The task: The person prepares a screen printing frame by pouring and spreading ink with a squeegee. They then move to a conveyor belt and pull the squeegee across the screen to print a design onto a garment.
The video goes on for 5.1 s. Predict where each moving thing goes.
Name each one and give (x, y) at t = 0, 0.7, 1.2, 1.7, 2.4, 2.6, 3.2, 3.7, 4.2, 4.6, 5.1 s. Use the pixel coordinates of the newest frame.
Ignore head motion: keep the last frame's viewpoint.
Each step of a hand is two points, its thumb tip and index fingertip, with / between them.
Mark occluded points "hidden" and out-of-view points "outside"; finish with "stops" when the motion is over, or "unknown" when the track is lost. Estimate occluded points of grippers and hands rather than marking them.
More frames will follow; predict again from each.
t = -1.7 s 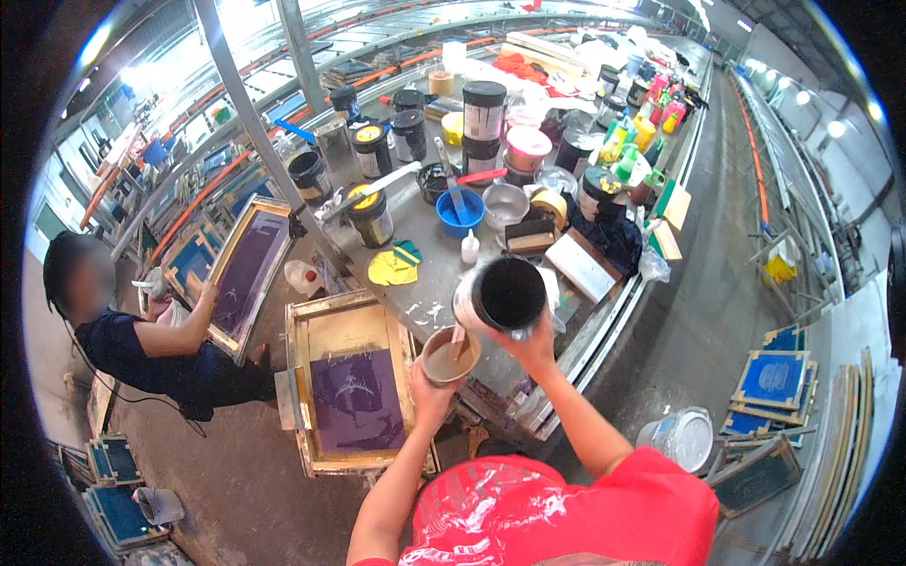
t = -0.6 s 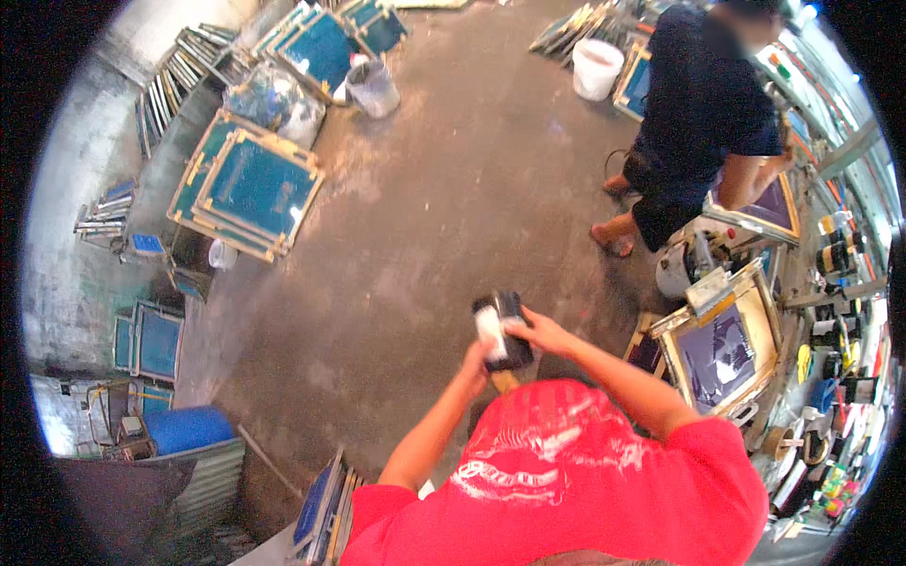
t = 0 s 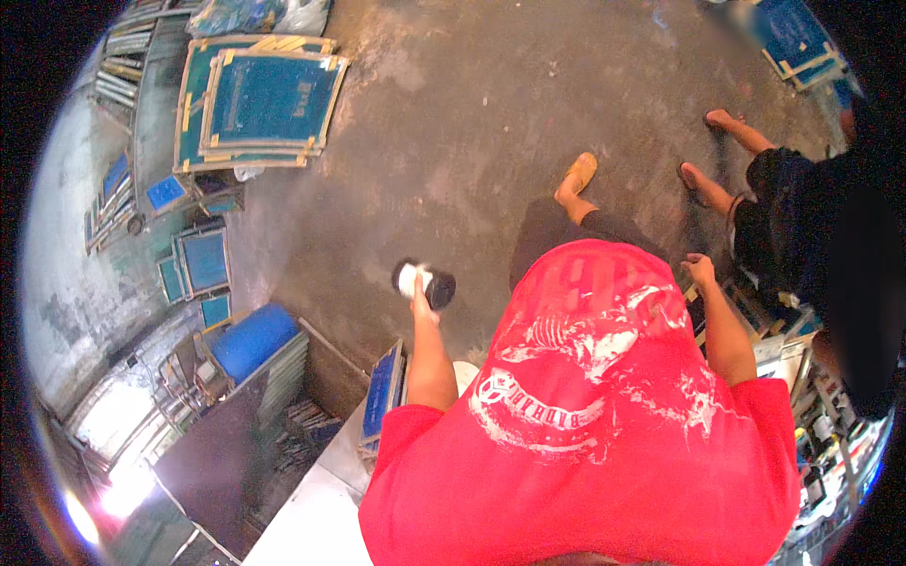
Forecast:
black plastic jar with white label: (423, 284) (461, 79) (746, 39) (868, 181) hidden hidden hidden hidden hidden hidden hidden
left hand: (417, 273)/(423, 274) (461, 86)/(451, 79) (724, 42)/(716, 22) (851, 170)/(847, 150) (883, 337)/(881, 326) (887, 338)/(884, 327) unknown
right hand: (681, 263)/(687, 255) (680, 216)/(678, 225) (684, 307)/(677, 312) (675, 322)/(660, 323) (816, 323)/(808, 321) (828, 350)/(822, 348) (857, 402)/(856, 403) unknown

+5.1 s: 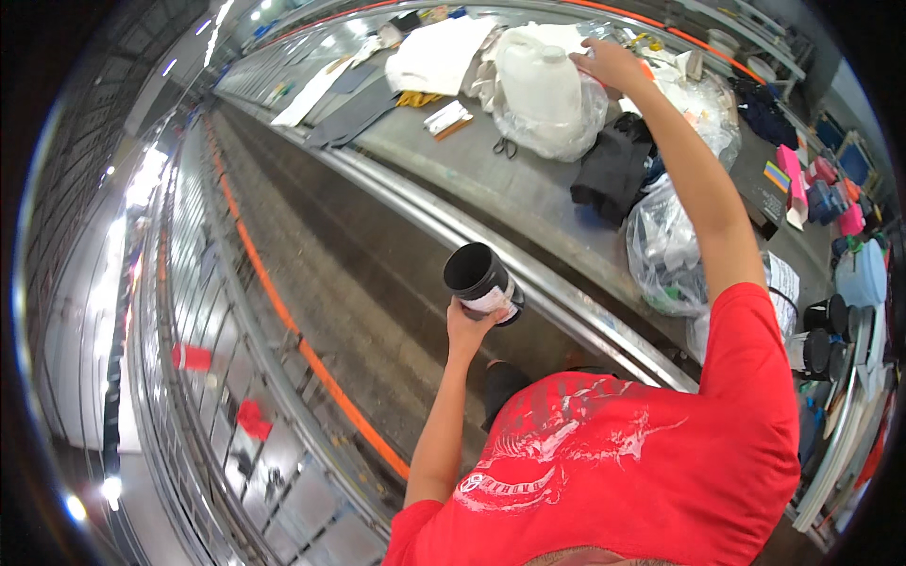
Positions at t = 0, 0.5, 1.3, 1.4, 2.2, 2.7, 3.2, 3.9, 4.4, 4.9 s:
black plastic jar with white label: (483, 284) (524, 186) stops
large white plastic jug: (538, 85) (538, 85) (543, 91) (544, 93) (540, 88) (573, 103) (565, 73) (462, 79) (450, 128) (452, 126)
white jug cap: (573, 57) (573, 57) (574, 63) (578, 68) (574, 55) (584, 145) (621, 97) (469, 124) (444, 180) (444, 181)
left hand: (505, 313)/(473, 288) (536, 237)/(529, 190) (514, 100)/(523, 64) (515, 102)/(524, 64) (514, 108)/(523, 66) (534, 110)/(543, 59) (529, 80)/(530, 33) (425, 73)/(451, 29) (419, 116)/(463, 68) (426, 109)/(478, 68)
right hand: (568, 56)/(585, 45) (557, 67)/(591, 61) (571, 81)/(583, 62) (572, 79)/(595, 65) (576, 73)/(579, 53) (590, 145)/(599, 154) (635, 97)/(627, 99) (466, 119)/(481, 120) (440, 177)/(446, 180) (442, 178)/(445, 175)

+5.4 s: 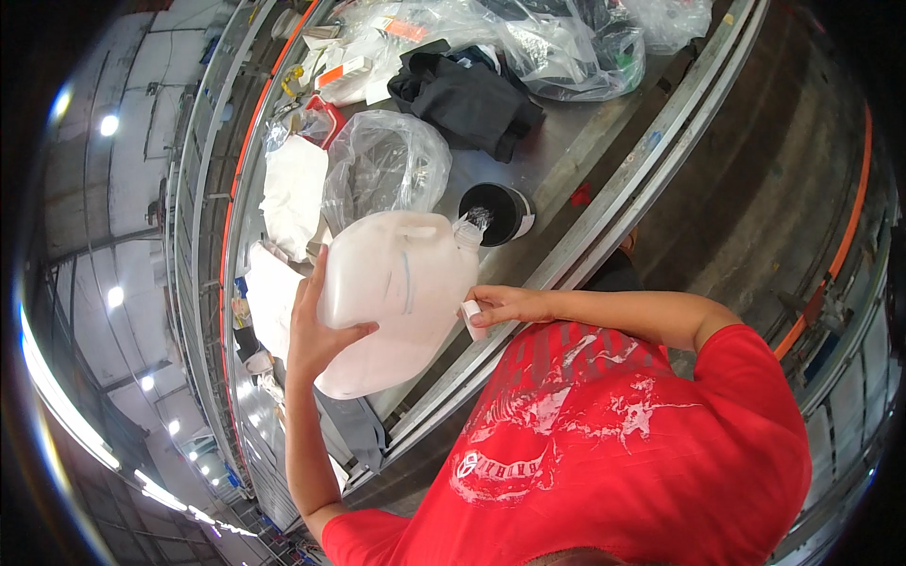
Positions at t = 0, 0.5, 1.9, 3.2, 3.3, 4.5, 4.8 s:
large white plastic jug: (395, 299) (388, 297) (377, 296) (360, 364) (359, 365) (319, 358) (264, 283)
white jug cap: (474, 318) (465, 321) (449, 321) (294, 333) (279, 345) (291, 290) (224, 208)
left hand: (371, 330)/(322, 244) (369, 327)/(323, 239) (372, 326)/(326, 239) (425, 370)/(355, 352) (424, 370)/(355, 352) (388, 362)/(322, 375) (314, 290)/(263, 321)
right hand: (472, 319)/(460, 316) (469, 320)/(459, 316) (475, 322)/(460, 313) (431, 270)/(428, 231) (432, 270)/(410, 239) (474, 206)/(460, 153) (528, 249)/(521, 170)

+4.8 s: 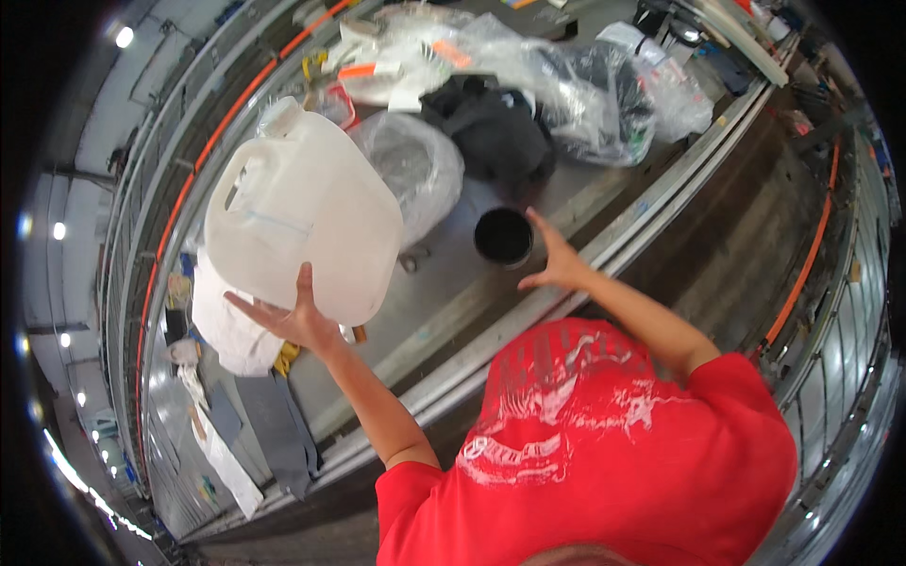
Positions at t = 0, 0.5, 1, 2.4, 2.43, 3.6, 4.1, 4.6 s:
black plastic jar with white label: (505, 238) (535, 236) (749, 219) (842, 132) (842, 129) (834, 76) hidden hidden
large white plastic jug: (303, 216) (410, 144) (602, 96) hidden hidden hidden hidden hidden
white jug cap: (280, 117) (383, 78) (578, 12) hidden hidden hidden hidden hidden
left hand: (312, 262)/(235, 284) (377, 199)/(316, 216) (620, 208)/(616, 201) (797, 136)/(793, 134) (798, 133)/(794, 132) (815, 75)/(813, 75) (814, 56)/(812, 56) (797, 50)/(795, 49)
right hand: (522, 279)/(534, 206) (531, 277)/(549, 207) (736, 256)/(752, 208) (836, 133)/(844, 140) (836, 130)/(845, 137) (829, 76)/(836, 81) unknown

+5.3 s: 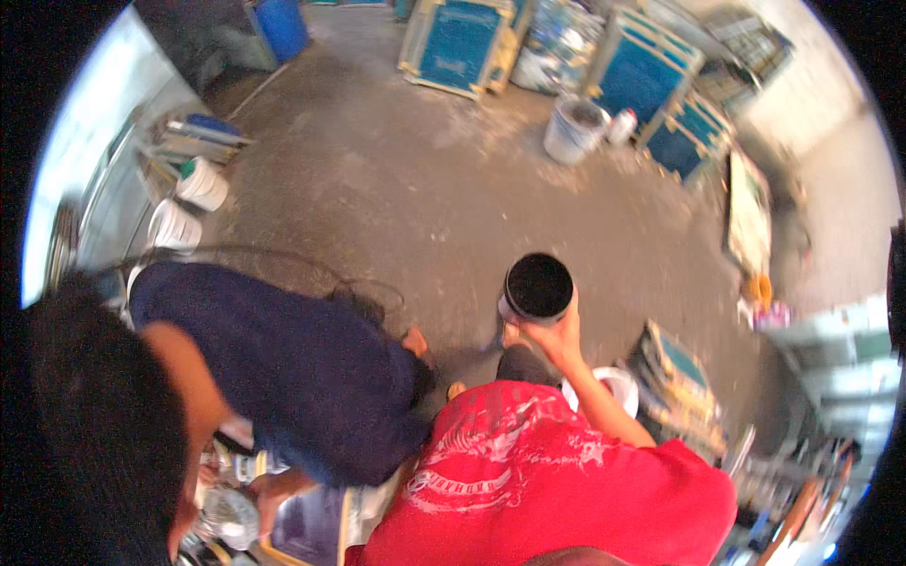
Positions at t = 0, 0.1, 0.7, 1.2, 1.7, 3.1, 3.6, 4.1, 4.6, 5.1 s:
black plastic jar with white label: (537, 291) (546, 261) (373, 188) (217, 226) (154, 303) (146, 427) stops
flat stirring stick: hidden hidden hidden hidden (116, 389) (151, 435) (132, 425) stops
left hand: (422, 412)/(421, 412) (437, 402)/(435, 403) (481, 341)/(482, 346) (431, 302)/(438, 307) (197, 288)/(198, 333) (159, 414)/(160, 443) stops
right hand: (518, 323)/(560, 274) (521, 292)/(557, 241) (394, 211)/(367, 172) (238, 233)/(214, 229) (171, 292)/(150, 306) (170, 448)/(175, 452) (154, 432)/(157, 437) stops

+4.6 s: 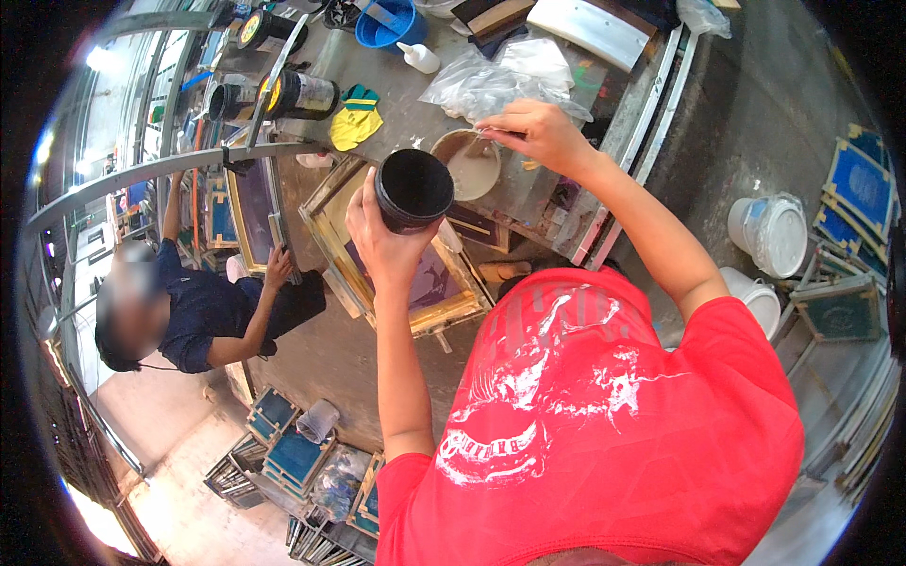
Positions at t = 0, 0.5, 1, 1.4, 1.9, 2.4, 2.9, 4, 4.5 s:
black plastic jar with white label: (413, 191) (415, 190) (367, 168) (357, 106) stops
brown ink mixing cup: (464, 164) (464, 164) (464, 164) (464, 164) (464, 164) (465, 162) (446, 216) (343, 393) (337, 393)
flat stirring stick: (474, 144) (475, 145) (475, 153) (460, 186) (449, 182) (464, 170) (426, 227) (318, 447) (326, 428)
left hand: (438, 216)/(375, 169) (436, 217)/(376, 167) (398, 184)/(341, 158) (385, 104)/(331, 112) (473, 203)/(441, 182) (504, 172)/(453, 158) (488, 212)/(445, 190) (391, 368)/(355, 336) (384, 364)/(346, 337)
right hand: (490, 139)/(485, 127) (489, 140)/(478, 127) (488, 153)/(480, 144) (487, 181)/(485, 176) (487, 167)/(481, 161) (498, 152)/(495, 146) (487, 190)/(471, 184) (373, 393)/(353, 401) (356, 378)/(352, 370)

